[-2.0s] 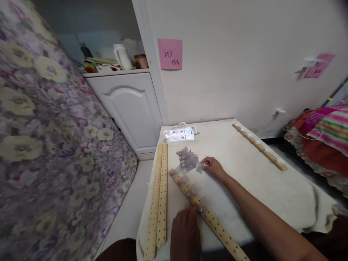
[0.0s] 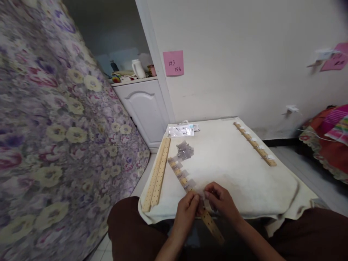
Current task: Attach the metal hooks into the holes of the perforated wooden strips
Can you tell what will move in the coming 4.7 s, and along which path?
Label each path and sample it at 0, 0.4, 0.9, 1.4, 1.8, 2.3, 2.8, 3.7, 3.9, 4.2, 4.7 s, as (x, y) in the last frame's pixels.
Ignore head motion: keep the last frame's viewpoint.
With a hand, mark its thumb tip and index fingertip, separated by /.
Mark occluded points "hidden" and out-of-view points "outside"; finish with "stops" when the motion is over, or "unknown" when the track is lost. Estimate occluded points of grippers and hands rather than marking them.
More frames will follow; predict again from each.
left hand: (200, 195)/(203, 204) (202, 201)/(204, 204) (187, 205)/(189, 204) (186, 213)/(192, 200) (186, 215)/(193, 200) (185, 215)/(193, 200) (185, 215)/(193, 200) (185, 214)/(194, 200) stops
right hand: (205, 192)/(207, 195) (205, 198)/(205, 194) (202, 196)/(200, 193) (201, 194)/(199, 191) (202, 194)/(199, 191) (202, 194)/(198, 190) (202, 193)/(198, 191) (199, 193)/(198, 191) (198, 195)/(198, 191) (198, 195)/(198, 191) (200, 192)/(200, 189)

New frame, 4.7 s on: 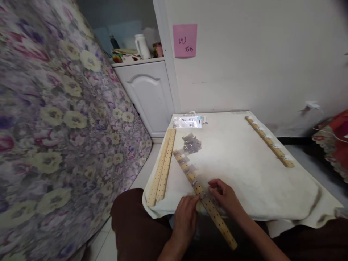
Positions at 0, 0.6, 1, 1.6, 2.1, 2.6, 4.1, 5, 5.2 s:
perforated wooden strip with hooks: (203, 196) (199, 189) stops
metal hook with clear square pad: hidden hidden hidden (186, 143) (204, 142) (218, 154) (214, 149) stops
small bunch of clear-padded metal hooks: hidden hidden hidden (185, 142) (200, 148) (205, 149) stops
left hand: (193, 209)/(201, 198) (192, 199)/(197, 198) (190, 199)/(195, 199) unknown
right hand: (210, 189)/(209, 185) (215, 186)/(216, 190) (197, 157)/(195, 158) (188, 146)/(186, 146) (204, 140)/(204, 141) (220, 151)/(220, 151) (183, 151)/(179, 151) stops

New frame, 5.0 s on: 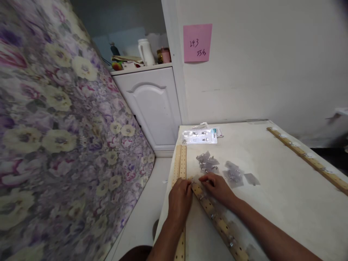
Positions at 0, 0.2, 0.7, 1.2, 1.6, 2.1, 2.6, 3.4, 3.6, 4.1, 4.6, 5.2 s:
left hand: (189, 185)/(193, 185) (189, 186)/(193, 186) (189, 186)/(193, 187) (189, 186)/(193, 187) (188, 187)/(193, 185) (187, 191)/(191, 185) (187, 188)/(189, 188) (186, 190)/(191, 186) (186, 190)/(190, 185) (187, 189)/(191, 184) (187, 206)/(190, 200) outside
right hand: (205, 182)/(200, 181) (205, 182)/(200, 181) (205, 182)/(200, 182) (206, 182)/(201, 183) (205, 181)/(201, 183) (205, 182)/(201, 183) (206, 182)/(201, 183) (202, 185)/(193, 182) (202, 185)/(193, 183) (209, 177)/(200, 174) (265, 193)/(261, 194) (253, 190)/(254, 192)

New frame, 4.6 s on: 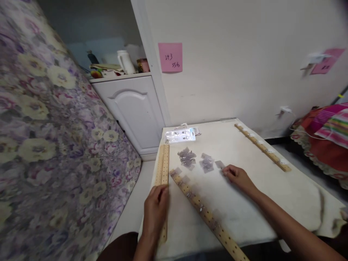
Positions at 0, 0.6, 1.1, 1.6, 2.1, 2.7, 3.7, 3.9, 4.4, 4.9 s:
metal hook with clear square pad: hidden (216, 168) (228, 211) (248, 244) outside (244, 238) (240, 240) stops
left hand: (166, 190)/(170, 186) (195, 228)/(198, 226) (232, 222)/(232, 212) (242, 232)/(243, 239) (264, 250)/outside outside/(234, 253) (239, 252)/(239, 256) (239, 250)/(239, 255) stops
right hand: (226, 173)/(224, 174) (218, 172)/(218, 174) (240, 216)/(238, 222) (261, 226)/(254, 224) (265, 259)/(258, 248) (245, 236)/(241, 229) stops

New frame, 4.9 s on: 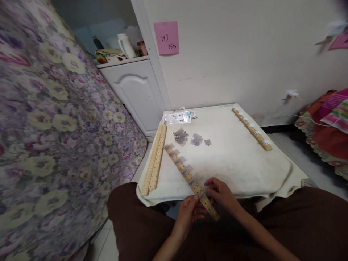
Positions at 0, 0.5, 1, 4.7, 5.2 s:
perforated wooden strip with hooks: (191, 181) (191, 180) (190, 182) (237, 126) (237, 129)
right hand: (208, 191)/(206, 187) (208, 192)/(206, 187) (217, 197)/(217, 199) (246, 145)/(249, 148) (249, 148)/(254, 147)

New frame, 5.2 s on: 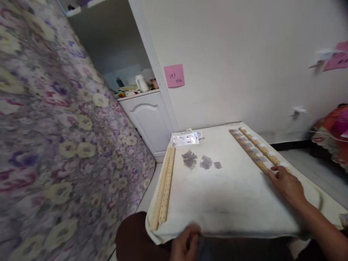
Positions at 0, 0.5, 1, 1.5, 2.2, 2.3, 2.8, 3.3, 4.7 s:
bare perforated wooden strip: (167, 183) (167, 184) (168, 185) (169, 184) (180, 186) (185, 185) (184, 182) (215, 193) (212, 198)
right hand: (267, 172)/(272, 171) (241, 195)/(240, 193) (242, 195)/(241, 194) (242, 195)/(241, 195) (235, 198)/(233, 195) (221, 204)/(219, 199) (197, 215)/(193, 196) (256, 227)/(243, 210) (242, 202)/(244, 204)

